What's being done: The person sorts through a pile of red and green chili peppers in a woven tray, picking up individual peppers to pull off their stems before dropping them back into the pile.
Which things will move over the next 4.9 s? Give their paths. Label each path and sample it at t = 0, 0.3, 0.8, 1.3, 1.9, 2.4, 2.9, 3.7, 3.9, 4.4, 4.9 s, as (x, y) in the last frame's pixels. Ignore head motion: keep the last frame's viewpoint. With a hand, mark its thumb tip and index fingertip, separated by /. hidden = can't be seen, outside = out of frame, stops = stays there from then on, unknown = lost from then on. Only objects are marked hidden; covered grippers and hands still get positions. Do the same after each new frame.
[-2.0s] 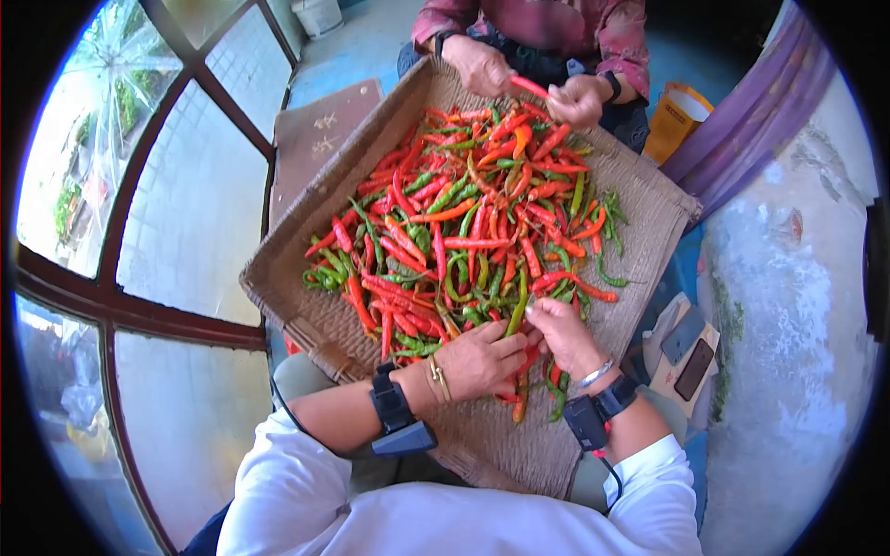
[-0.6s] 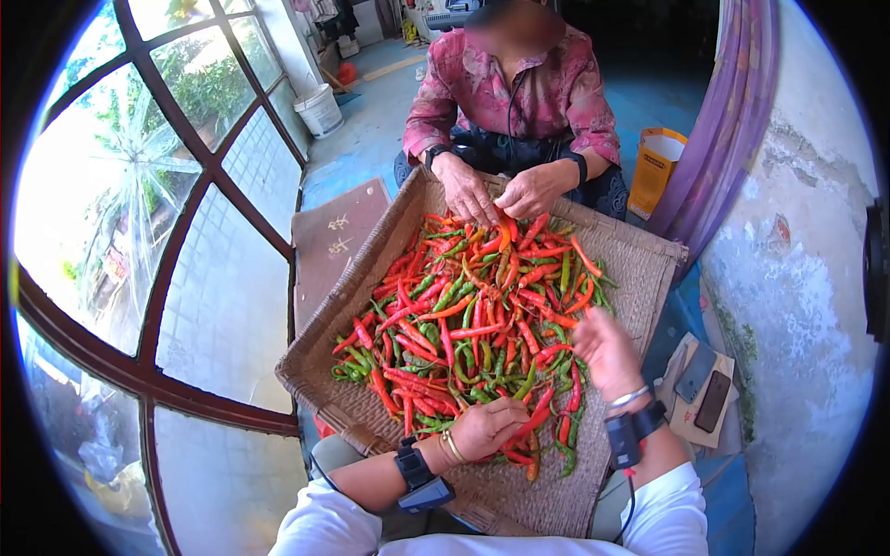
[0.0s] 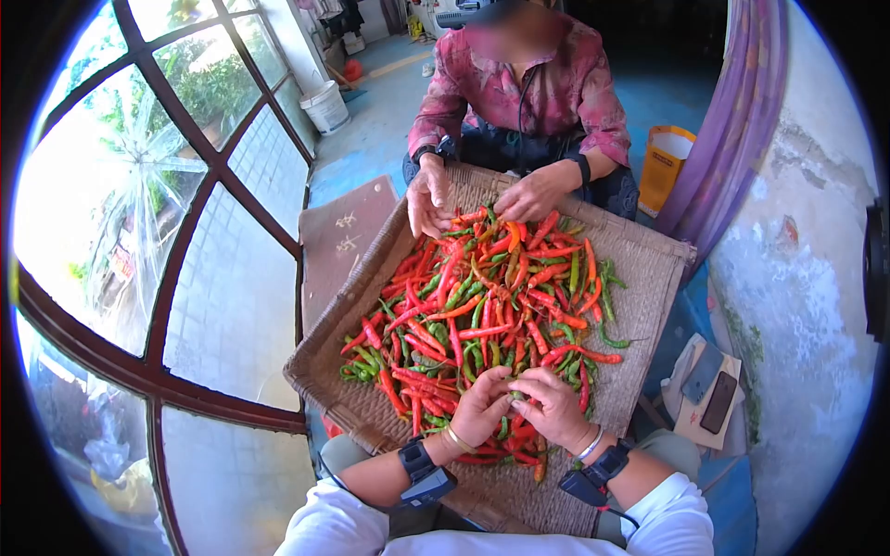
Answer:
light green chili pepper: (516, 393) (534, 383) hidden hidden hidden hidden hidden hidden hidden hidden hidden
red chili pepper: hidden hidden hidden (516, 414) (531, 407) (534, 394) (612, 282) stops
curved green chili pepper: hidden hidden hidden hidden hidden hidden hidden (523, 405) (521, 399) (636, 248) (637, 291)
left hand: (507, 397)/(509, 371) (520, 405)/(522, 393) (511, 405)/(509, 394) (496, 415)/(506, 403) (521, 425)/(524, 398) (528, 426)/(523, 417) (510, 423)/(518, 409) (513, 413)/(512, 403) (517, 410)/(518, 392) (508, 406)/(509, 385) (503, 405)/(501, 379)
right hand: (519, 403)/(516, 384) (549, 372)/(542, 368) (605, 319)/(593, 316) (533, 419)/(524, 414) (533, 413)/(526, 400) (531, 392)/(530, 400) (568, 346)/(557, 346) (524, 415)/(529, 406) (532, 401)/(535, 406) (638, 303)/(625, 298) (516, 420)/(516, 405)

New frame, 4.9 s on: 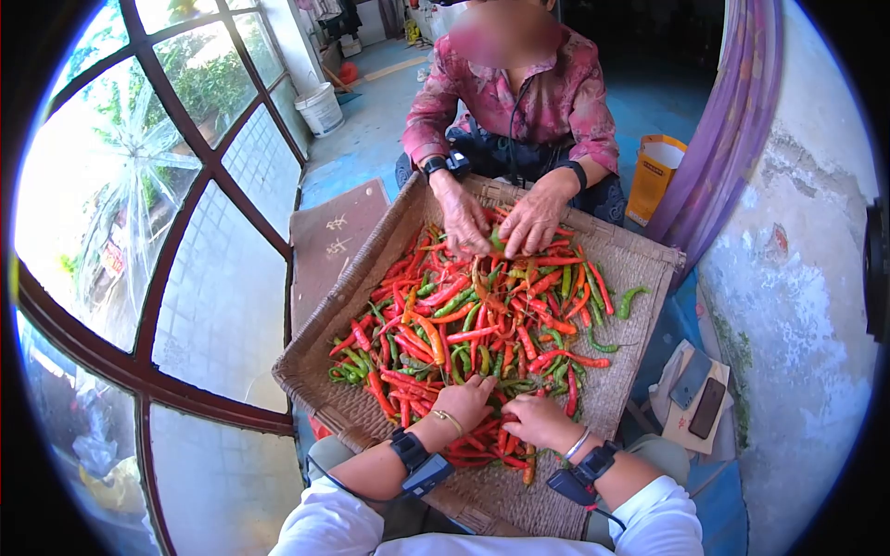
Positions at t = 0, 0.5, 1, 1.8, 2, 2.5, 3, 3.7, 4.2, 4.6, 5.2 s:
orange-red chili pepper: hidden hidden hidden hidden (477, 367) (516, 391) (586, 298) hidden hidden hidden hidden
small green chili pepper: hidden hidden hidden hidden hidden hidden hidden hidden (503, 402) (502, 396) (525, 370)
left hand: (491, 409)/(490, 382) (497, 401)/(493, 390) (508, 413)/(508, 399) (476, 370)/(471, 331) (471, 372)/(477, 351) (511, 422)/(520, 410) (504, 407)/(507, 399) (489, 407)/(491, 401) (498, 400)/(500, 394) (499, 390)/(502, 375) (510, 408)/(506, 397)
right hand: (505, 423)/(505, 409) (501, 409)/(504, 408) (534, 372)/(523, 391) (537, 369)/(526, 371) (531, 376)/(522, 376) (522, 383)/(515, 396) (617, 305)/(602, 307) (512, 398)/(503, 398) (503, 411)/(506, 395) (505, 408)/(507, 397) (521, 383)/(516, 393)

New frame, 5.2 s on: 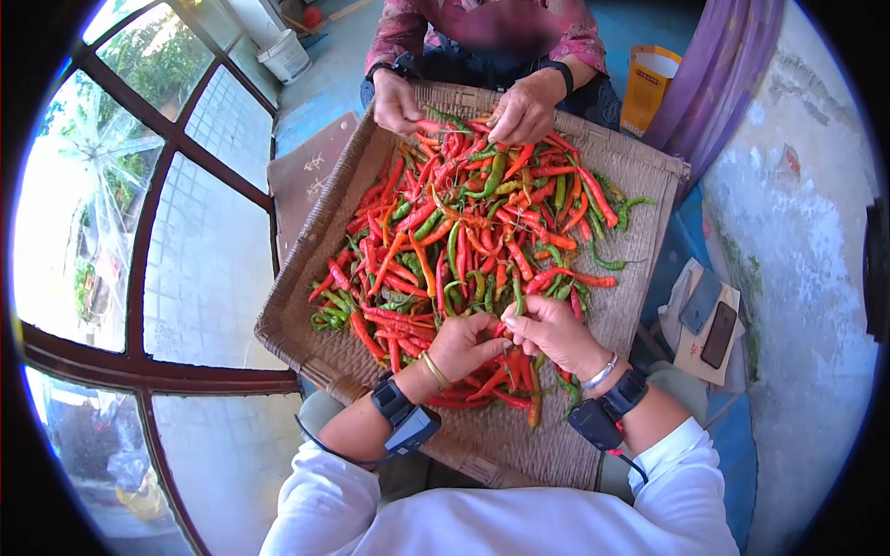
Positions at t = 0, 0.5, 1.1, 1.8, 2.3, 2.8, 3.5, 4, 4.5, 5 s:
thin red chili pepper: (498, 331) (494, 307) (476, 307) hidden hidden hidden hidden hidden hidden hidden
red chili pepper: hidden hidden hidden hidden (506, 342) (514, 319) hidden hidden hidden hidden
long red chili pepper: hidden hidden hidden hidden (433, 256) (433, 256) (433, 256) (437, 257) (473, 290) (489, 328)
left hand: (506, 341)/(501, 328) (494, 320)/(492, 323) (487, 309)/(488, 314) (507, 355)/(498, 345) (503, 367)/(484, 357) (509, 347)/(500, 332) (510, 353)/(509, 342) (414, 290)/(403, 263) (451, 301)/(452, 284) (486, 338)/(481, 317)
right hand: (514, 311)/(510, 323) (617, 229)/(604, 228) (499, 327)/(497, 321) (612, 227)/(599, 224) (518, 342)/(533, 334) (508, 326)/(518, 332) (555, 270)/(549, 260) (524, 310)/(523, 302) (511, 319)/(511, 300) (502, 337)/(504, 325)

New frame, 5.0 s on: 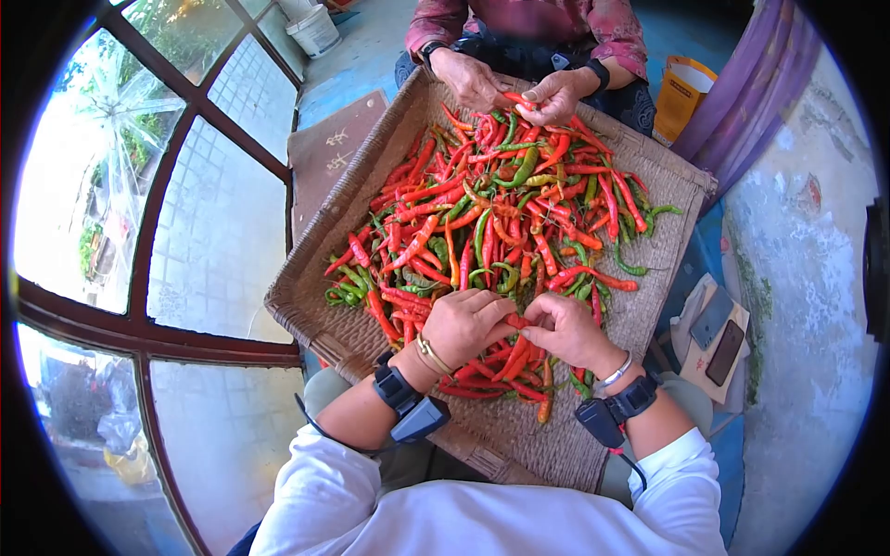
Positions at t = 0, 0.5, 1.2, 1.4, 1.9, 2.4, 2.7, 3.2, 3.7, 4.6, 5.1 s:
long red chili pepper: (513, 320) (540, 310) hidden hidden hidden hidden hidden hidden hidden hidden hidden
short red chili pepper: hidden hidden hidden hidden (514, 333) (548, 318) (618, 223) hidden hidden hidden hidden
orange chili pepper: hidden hidden hidden hidden hidden (494, 331) (503, 325) (516, 317) (523, 325) hidden hidden
left hand: (509, 330)/(507, 307) (520, 335)/(528, 314) (470, 292)/(469, 265) (470, 292)/(476, 272) (515, 343)/(515, 307) (495, 302)/(496, 291) (494, 335)/(505, 319) (511, 328)/(512, 310) (524, 342)/(515, 332) (508, 360)/(515, 338) (496, 368)/(493, 352)
right hand: (525, 330)/(527, 318) (562, 283)/(558, 288) (564, 285)/(551, 282) (550, 298)/(540, 296) (525, 341)/(525, 332) (540, 319)/(544, 324) (639, 226)/(627, 222) (530, 327)/(525, 307) (535, 311)/(536, 309) (587, 263)/(573, 261) (513, 370)/(519, 354)

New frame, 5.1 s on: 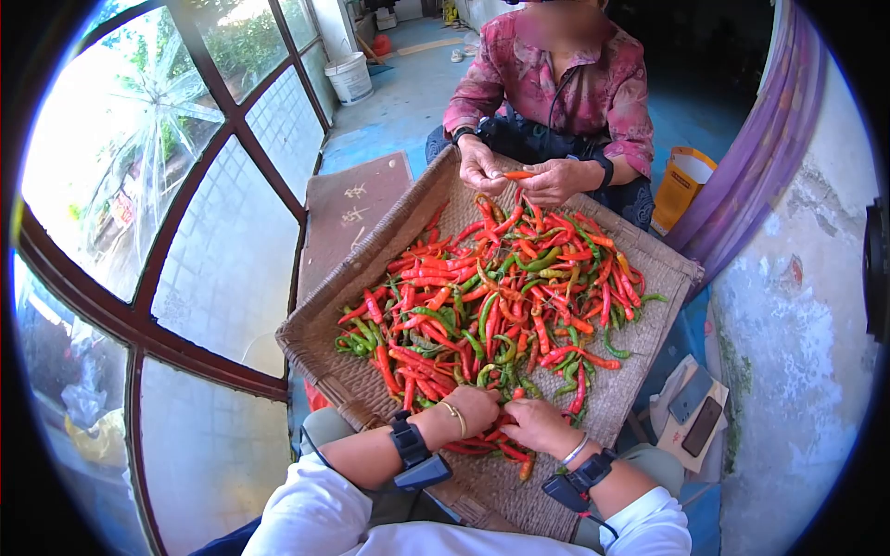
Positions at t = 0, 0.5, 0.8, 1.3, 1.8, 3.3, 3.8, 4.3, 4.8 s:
red chili pepper: (506, 416) (510, 395) (515, 395) (528, 380) hidden hidden hidden hidden hidden
red chili pepper: hidden hidden hidden hidden hidden (527, 387) (516, 394) (523, 399) (614, 316)
left hand: (486, 428)/(485, 414) (499, 406)/(494, 397) (509, 403)/(508, 388) (513, 399)/(515, 383) (502, 411)/(501, 390) (508, 395)/(515, 384) (506, 374)/(510, 372) (520, 410)/(512, 402) (505, 402)/(502, 391)
right hand: (502, 430)/(509, 417) (505, 406)/(505, 395) (523, 382)/(520, 385) (545, 365)/(542, 369) (564, 352)/(555, 347) (531, 394)/(541, 392) (511, 416)/(517, 414) (516, 397)/(521, 394) (632, 317)/(623, 322)

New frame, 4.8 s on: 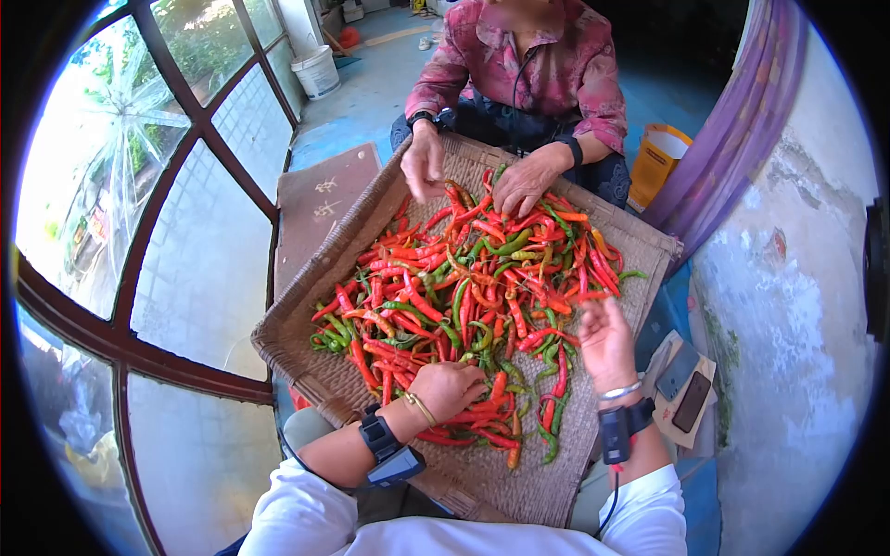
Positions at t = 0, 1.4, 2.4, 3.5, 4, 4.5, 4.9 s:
red chili pepper: hidden (486, 381) (489, 386) (623, 309) stops
orange-red chili pepper: hidden hidden hidden (500, 379) (500, 379) (506, 388) (557, 306)
left hand: (484, 390)/(480, 380) (488, 388)/(492, 379) (489, 394)/(488, 391) (486, 408)/(493, 390) (495, 389)/(496, 370) (473, 376)/(474, 359) (475, 368)/(476, 351)
right hand: (610, 296)/(601, 302) (495, 382)/(497, 378) (499, 388)/(495, 373) (511, 387)/(513, 383) (506, 386)/(512, 385) (507, 397)/(518, 399) (582, 305)/(569, 302)

